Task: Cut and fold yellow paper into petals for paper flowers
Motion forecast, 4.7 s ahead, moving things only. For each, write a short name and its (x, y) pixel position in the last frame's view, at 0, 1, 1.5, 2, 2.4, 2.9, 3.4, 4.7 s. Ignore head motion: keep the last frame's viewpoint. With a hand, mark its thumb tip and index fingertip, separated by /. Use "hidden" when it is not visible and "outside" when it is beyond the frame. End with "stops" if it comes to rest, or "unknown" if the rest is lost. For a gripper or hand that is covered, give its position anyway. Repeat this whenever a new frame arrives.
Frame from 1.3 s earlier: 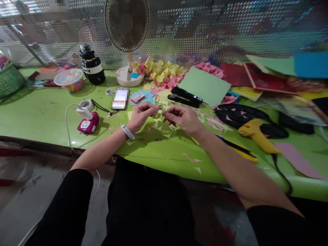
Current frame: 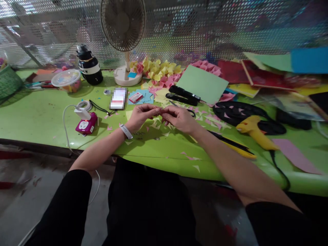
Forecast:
small folded yellow paper petal: (161, 111) (160, 112) (161, 112) (160, 113) (159, 114) (161, 116) (159, 108) (154, 103)
left hand: (160, 110)/(158, 111) (161, 111)/(157, 111) (161, 113)/(155, 112) (161, 114)/(156, 113) (155, 104)/(148, 107) (161, 123)/(152, 119) (158, 104)/(155, 107) (152, 102)/(151, 103)
right hand: (158, 117)/(159, 117) (159, 115)/(157, 115) (158, 116)/(158, 116) (158, 117)/(156, 119) (160, 116)/(157, 119) (166, 118)/(157, 113) (163, 110)/(164, 109) (162, 108)/(163, 107)

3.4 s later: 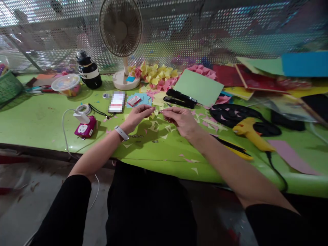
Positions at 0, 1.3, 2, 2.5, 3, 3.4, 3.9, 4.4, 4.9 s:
small folded yellow paper petal: (157, 111) (152, 106) (159, 110) (160, 113) stops
left hand: (155, 107)/(153, 110) (150, 106)/(149, 106) (158, 113)/(158, 111) stops
right hand: (161, 114)/(162, 113) (160, 111)/(161, 110) (159, 111)/(161, 115) (156, 115)/(157, 117) (155, 117)/(157, 120) stops

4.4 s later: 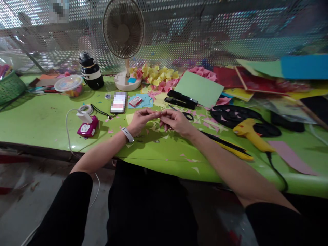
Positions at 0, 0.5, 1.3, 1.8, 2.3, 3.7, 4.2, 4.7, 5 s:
yellow paper flower: (154, 115) (154, 115) (154, 115) (154, 115) (154, 115) (154, 115) (154, 115) (161, 112) (162, 113)
small folded yellow paper petal: (159, 115) (159, 114) (160, 114) (159, 113) (166, 121) (161, 122) hidden hidden hidden
left hand: (159, 114)/(155, 116) (159, 114)/(156, 115) (159, 115)/(156, 114) (158, 111)/(153, 113) (157, 111)/(151, 112) (149, 114)/(148, 113) (147, 114)/(150, 110) (156, 110)/(154, 110) (159, 118)/(155, 114)
right hand: (157, 118)/(158, 119) (156, 118)/(158, 119) (158, 116)/(159, 118) (158, 117)/(159, 119) (166, 121)/(168, 123) (162, 122)/(161, 126) (163, 118)/(162, 119) (165, 115)/(166, 117) (165, 116)/(166, 118)

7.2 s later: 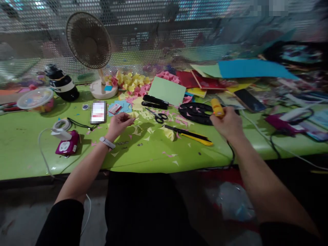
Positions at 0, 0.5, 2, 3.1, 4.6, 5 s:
yellow hot glue gun: (218, 109) (160, 123) (156, 124) (168, 120) (194, 120) (194, 120)
left hand: (136, 120)/(132, 120) (138, 123)/(134, 122) (140, 125)/(136, 125) (138, 124)/(136, 124) (135, 118)/(132, 120) (137, 120)/(134, 120)
right hand: (211, 116)/(218, 112) (152, 132)/(159, 130) (149, 131)/(162, 131) (159, 127)/(169, 126) (145, 130)/(145, 132) (144, 124)/(144, 126)

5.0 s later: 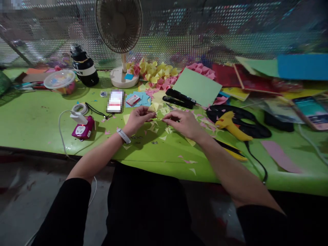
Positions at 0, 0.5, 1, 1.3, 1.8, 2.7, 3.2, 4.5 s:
yellow paper flower: (156, 111) (160, 114) (161, 113) (160, 113) (161, 113) (161, 113) (163, 115) (162, 116)
left hand: (155, 114)/(152, 113) (160, 121)/(154, 115) (161, 122)/(156, 117) (160, 121)/(154, 116) (160, 121)/(155, 116) (160, 120)/(156, 117) (163, 121)/(159, 121) (160, 123)/(160, 123)

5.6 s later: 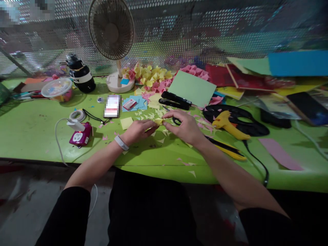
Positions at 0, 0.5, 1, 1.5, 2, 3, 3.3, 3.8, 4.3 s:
yellow paper flower: (158, 122) (159, 118) (161, 116) (158, 118) (159, 104) hidden hidden hidden hidden
left hand: (156, 129)/(157, 128) (154, 126)/(157, 122) (153, 124)/(155, 115) (151, 122)/(152, 124) (150, 118)/(148, 125) (135, 104)/(135, 114) (116, 91)/(122, 103) (121, 94)/(124, 105) (123, 95)/(125, 105)
right hand: (163, 123)/(161, 120) (171, 116)/(169, 111) (168, 116)/(167, 114) (163, 122)/(161, 122) (167, 104)/(164, 105) (168, 99)/(168, 101) (154, 123)/(153, 124) (130, 132)/(127, 124) (170, 102)/(170, 103)

